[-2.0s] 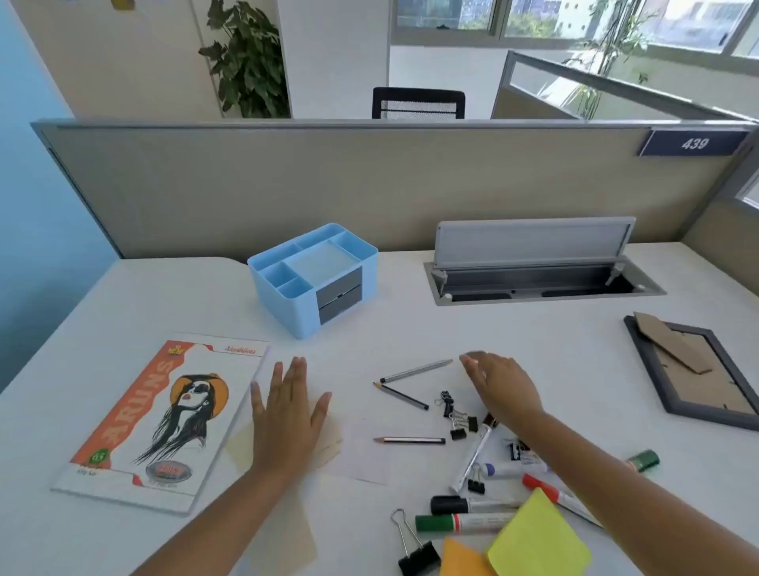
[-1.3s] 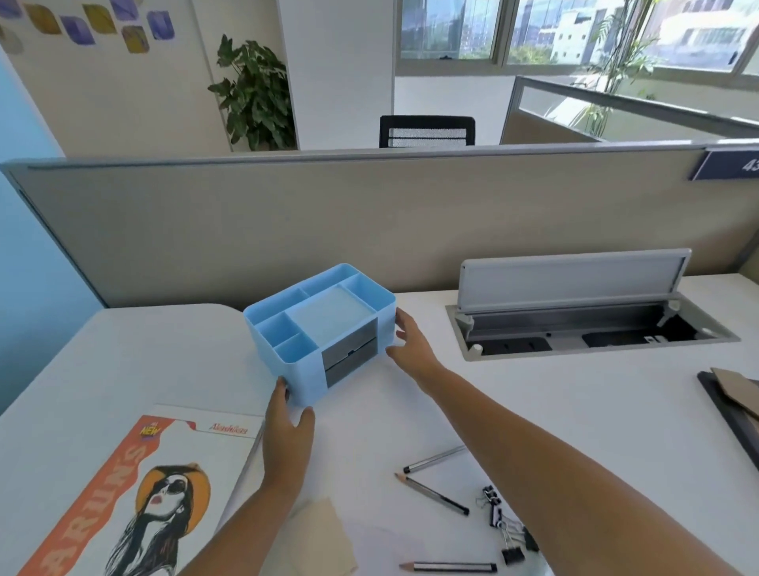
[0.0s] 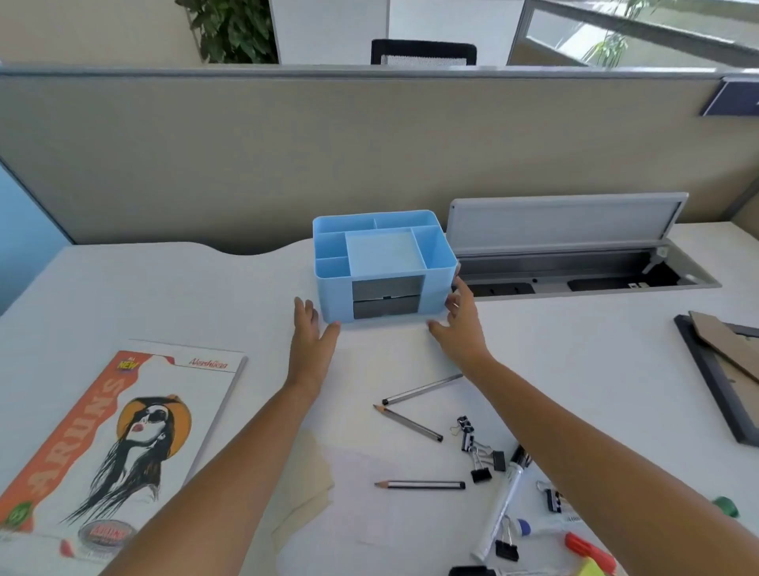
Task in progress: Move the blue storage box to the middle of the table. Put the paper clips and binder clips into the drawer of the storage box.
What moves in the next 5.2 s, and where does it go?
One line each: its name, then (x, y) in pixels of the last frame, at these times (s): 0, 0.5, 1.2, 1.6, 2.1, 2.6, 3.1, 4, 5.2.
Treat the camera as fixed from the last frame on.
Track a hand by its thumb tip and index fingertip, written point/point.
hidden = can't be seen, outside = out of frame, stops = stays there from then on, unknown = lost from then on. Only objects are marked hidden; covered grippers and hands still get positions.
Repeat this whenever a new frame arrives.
grey drawer of the storage box: (387, 289) (388, 288) (388, 288) (388, 288) (389, 288) (388, 287) (390, 296) (391, 304) (391, 304)
small black binder clip: (497, 460) (497, 460) hidden hidden hidden hidden hidden (491, 456) (402, 301)
left hand: (338, 318)/(302, 293) (344, 435)/(346, 396) (371, 340)/(376, 362) (386, 266)/(384, 298) (392, 268)/(394, 293) (385, 278)/(397, 292) (374, 297)/(405, 300) (431, 432)/(448, 399) (423, 454)/(423, 430)
right hand: (425, 319)/(450, 279) (461, 391)/(487, 345) (478, 440)/(485, 410) (461, 450)/(475, 413) (479, 433)/(485, 412) (491, 427)/(486, 412) (493, 428)/(486, 416) (502, 462)/(491, 419) (432, 300)/(439, 281)

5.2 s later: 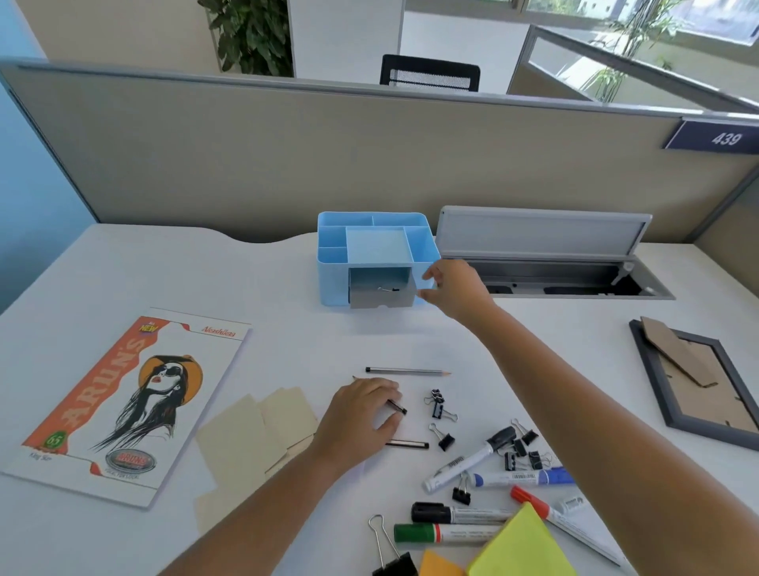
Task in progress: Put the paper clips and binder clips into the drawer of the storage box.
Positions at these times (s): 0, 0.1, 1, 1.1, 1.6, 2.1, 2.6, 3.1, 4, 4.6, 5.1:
small black binder clip: (436, 397) (436, 397) (427, 346) (410, 313) (398, 288) hidden hidden hidden hidden hidden hidden
small black binder clip: (438, 411) (438, 411) (438, 411) (438, 411) (438, 411) (437, 405) (402, 276) (399, 285) hidden hidden hidden
small black binder clip: (445, 441) (445, 441) (445, 441) (445, 441) (445, 441) (445, 441) (445, 441) (445, 441) (387, 279) hidden hidden
left hand: (399, 413)/(402, 398) (410, 409)/(407, 393) (439, 346)/(435, 323) (423, 315)/(417, 293) (381, 273)/(368, 249) (387, 397)/(375, 371) (363, 393)/(357, 379) (361, 391)/(356, 379) (361, 391)/(356, 383) (391, 504)/(396, 489) (403, 571)/(394, 528)
right hand: (417, 288)/(424, 274) (444, 315)/(449, 301) (477, 359)/(472, 342) (475, 359)/(471, 341) (475, 361)/(471, 342) (438, 406)/(428, 390) (402, 279)/(400, 264) (422, 401)/(423, 382) (385, 280)/(389, 269) (479, 450)/(466, 447) (467, 488)/(453, 487)

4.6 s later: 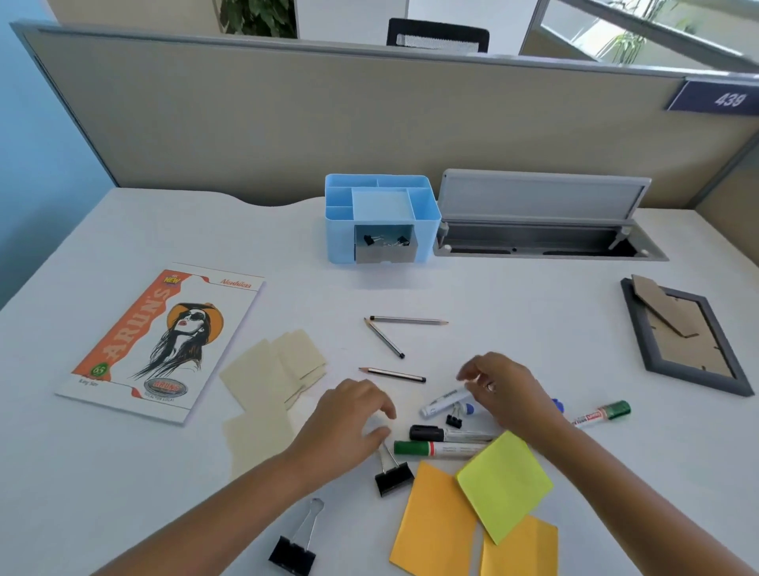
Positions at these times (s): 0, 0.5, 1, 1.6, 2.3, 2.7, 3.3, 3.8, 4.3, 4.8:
large black binder clip: (394, 477) (392, 466) (367, 318) (397, 238) hidden hidden hidden hidden hidden hidden
large black binder clip: (293, 553) (293, 553) (293, 553) (290, 547) (286, 540) (369, 428) (359, 401) (359, 401) (356, 382) (355, 379)
small black binder clip: hidden (519, 377) (519, 377) (519, 377) (519, 377) (519, 377) (510, 384) (501, 384) (479, 327) (406, 226)
left hand: (392, 421)/(396, 412) (401, 474)/(394, 443) (367, 320)/(362, 309) (394, 229)/(378, 227) (329, 327)/(325, 321) (339, 361)/(335, 355) (380, 399)/(362, 385) (377, 412)/(362, 385) (365, 390)/(353, 369) (363, 390)/(357, 362)
right hand: (471, 383)/(459, 381) (459, 413)/(447, 413) (432, 431)/(425, 430) (456, 408)/(452, 384) (354, 552)/outside (383, 497)/(365, 488) (524, 388)/(506, 371) (494, 387)/(489, 378) (473, 326)/(478, 305) (393, 225)/(402, 217)

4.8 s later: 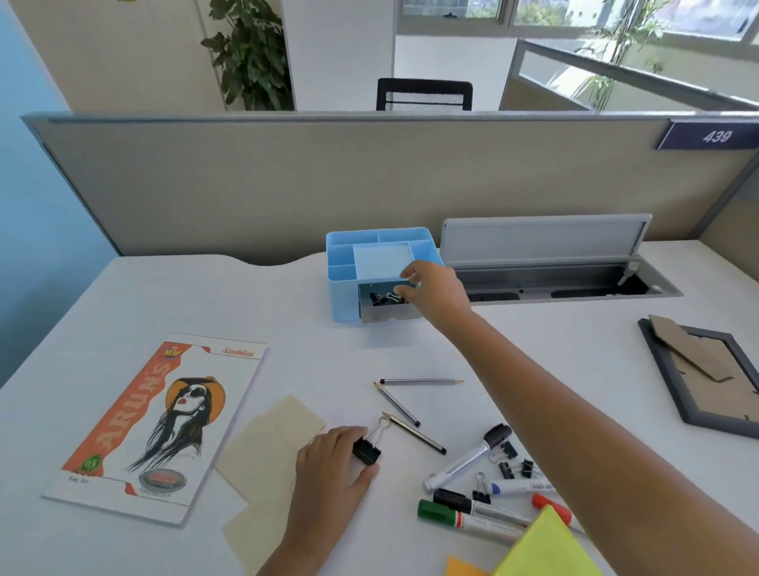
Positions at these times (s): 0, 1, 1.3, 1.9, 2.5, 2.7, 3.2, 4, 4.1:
large black binder clip: (366, 450) (387, 297) (390, 296) hidden hidden hidden hidden hidden hidden
small black binder clip: (480, 495) (480, 495) (480, 495) (480, 495) (491, 495) (490, 495) (490, 481) (388, 317) (376, 298)
small black binder clip: (527, 468) (527, 468) (527, 468) (527, 468) (539, 445) (538, 449) (532, 450) stops
left hand: (377, 469)/(368, 436) (386, 296)/(371, 281) (370, 307)/(379, 295) (470, 505)/(486, 498) (476, 520)/(484, 493) (478, 522)/(478, 491) (494, 528)/(475, 495) (390, 334)/(379, 325) (379, 307)/(363, 300)
right hand: (396, 285)/(404, 275) (488, 370)/(494, 354) (504, 390)/(496, 378) (523, 460)/(499, 440) (521, 434)/(513, 427) (531, 441)/(525, 426) (514, 459)/(495, 431) (499, 461)/(492, 440) (498, 461)/(491, 438)

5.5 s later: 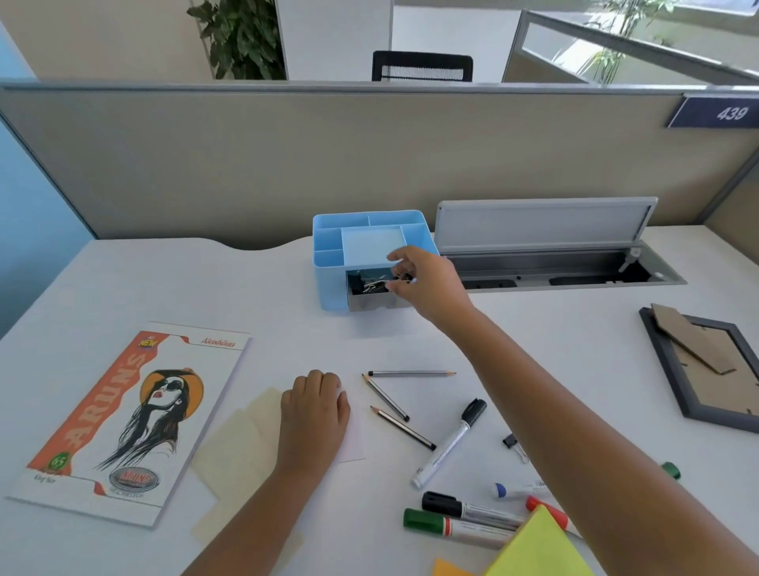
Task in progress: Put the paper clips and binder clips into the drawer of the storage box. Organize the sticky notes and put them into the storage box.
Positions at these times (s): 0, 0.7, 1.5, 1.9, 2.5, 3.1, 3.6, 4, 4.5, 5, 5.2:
grey drawer of the storage box: (377, 293) (377, 293) (377, 293) (377, 293) (377, 293) (377, 293) (371, 277) (377, 278) stops
small black binder clip: hidden (535, 442) (449, 347) (398, 277) hidden hidden hidden hidden hidden hidden hidden
small black binder clip: (511, 442) (511, 442) (511, 442) (511, 442) (469, 444) (378, 281) hidden hidden hidden hidden hidden
white paper note: (353, 437) (353, 437) (353, 437) (353, 437) (353, 437) (353, 437) (353, 437) (353, 437) (353, 437) (353, 437) (344, 461)
left hand: (336, 393)/(331, 396) (334, 391)/(330, 395) (336, 390)/(330, 398) (335, 391)/(329, 397) (336, 391)/(329, 397) (335, 391)/(329, 397) (336, 389)/(330, 395) (334, 390)/(331, 397) (298, 385)/(308, 381) (276, 474)/(249, 426) (281, 470)/(253, 426)
right hand: (387, 280)/(390, 256) (516, 448)/(506, 416) (442, 354)/(438, 348) (390, 283)/(391, 252) (469, 445)/(476, 428) (385, 279)/(390, 262) (373, 298)/(375, 277) (361, 357)/(352, 338) (354, 453)/(346, 428) (355, 472)/(364, 436) (368, 466)/(373, 420)

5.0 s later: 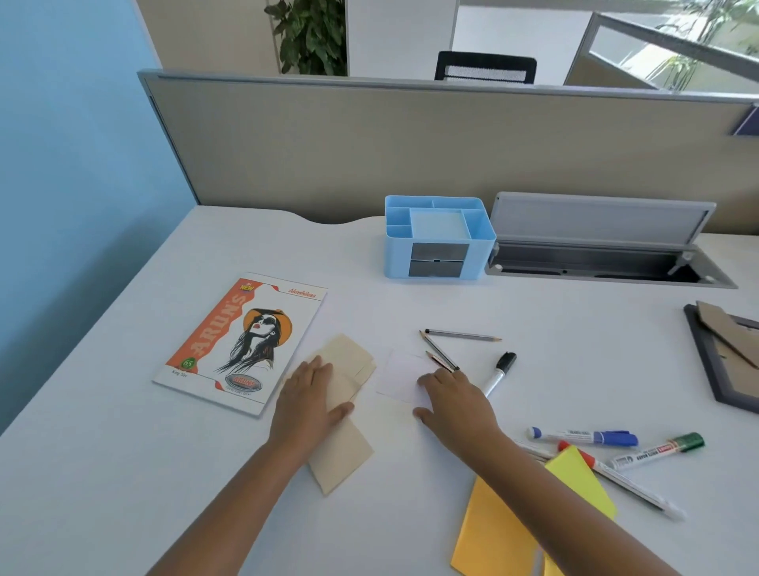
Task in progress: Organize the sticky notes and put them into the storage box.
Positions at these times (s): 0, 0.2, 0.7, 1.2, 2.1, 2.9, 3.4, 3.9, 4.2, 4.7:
white paper note: (403, 375) (414, 383) (428, 390) (442, 372) (442, 370) (442, 370) (442, 370) (442, 370) (442, 370) hidden
beige sticky note: (311, 386) (311, 386) (311, 386) (330, 380) (336, 385) (415, 379) (385, 425) (407, 398) (395, 397) (423, 391)
beige sticky note: (339, 454) (339, 454) (339, 454) (339, 454) (339, 454) (357, 446) (368, 474) (398, 426) (389, 419) (413, 411)
beige sticky notes: (347, 362) (347, 362) (347, 362) (347, 362) (347, 362) (347, 362) (347, 362) (347, 362) (345, 378) (344, 379)
left hand: (349, 398)/(329, 360) (354, 394)/(332, 359) (382, 374)/(373, 350) (337, 371)/(316, 344) (332, 349)/(329, 353) (365, 457)/(341, 400) (373, 437)/(348, 417) (351, 365)/(356, 362) (359, 389)/(307, 352) (326, 361)/(316, 361)
right hand: (415, 402)/(422, 378) (426, 399)/(431, 366) (410, 391)/(423, 355) (437, 359)/(447, 343) (457, 359)/(475, 325) (427, 370)/(427, 370) (389, 420)/(399, 427) (410, 407)/(421, 388) (405, 406)/(404, 395) (427, 401)/(425, 390)

